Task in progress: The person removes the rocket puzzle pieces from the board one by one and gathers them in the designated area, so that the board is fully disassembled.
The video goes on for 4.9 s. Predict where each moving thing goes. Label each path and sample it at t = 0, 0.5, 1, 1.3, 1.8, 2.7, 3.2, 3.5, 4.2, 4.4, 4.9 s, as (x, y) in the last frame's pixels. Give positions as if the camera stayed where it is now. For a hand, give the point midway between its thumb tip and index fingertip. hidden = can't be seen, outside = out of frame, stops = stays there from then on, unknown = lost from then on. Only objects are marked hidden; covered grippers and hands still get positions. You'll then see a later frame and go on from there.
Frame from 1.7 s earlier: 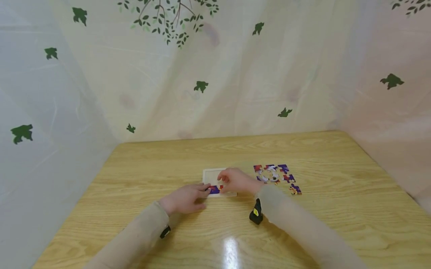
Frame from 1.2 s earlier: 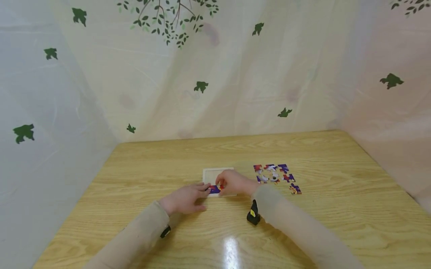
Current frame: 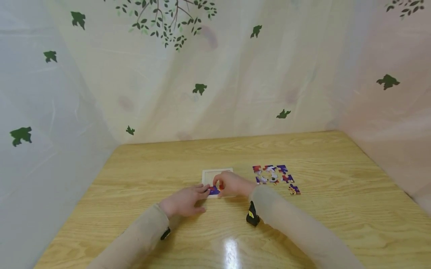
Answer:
purple and orange puzzle piece: (216, 191) (216, 190) (218, 188) (223, 186) (240, 179) (273, 184) (277, 191) stops
right hand: (216, 192) (216, 191) (217, 187) (222, 184) (239, 179) (271, 184) (275, 189) stops

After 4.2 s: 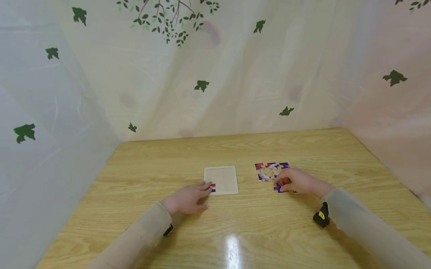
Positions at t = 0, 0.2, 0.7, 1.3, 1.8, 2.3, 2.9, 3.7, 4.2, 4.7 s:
right hand: (277, 187) (276, 187) (277, 188) (273, 181) (261, 180) (238, 183) (219, 182) (213, 186) stops

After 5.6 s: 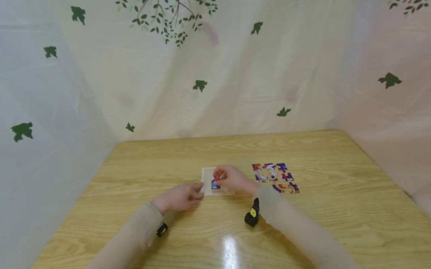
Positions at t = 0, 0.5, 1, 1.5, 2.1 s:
blue and red puzzle piece: (215, 184) (232, 178) (250, 178) (266, 189) (267, 190)
right hand: (215, 180) (231, 173) (249, 175) (264, 186) (264, 187)

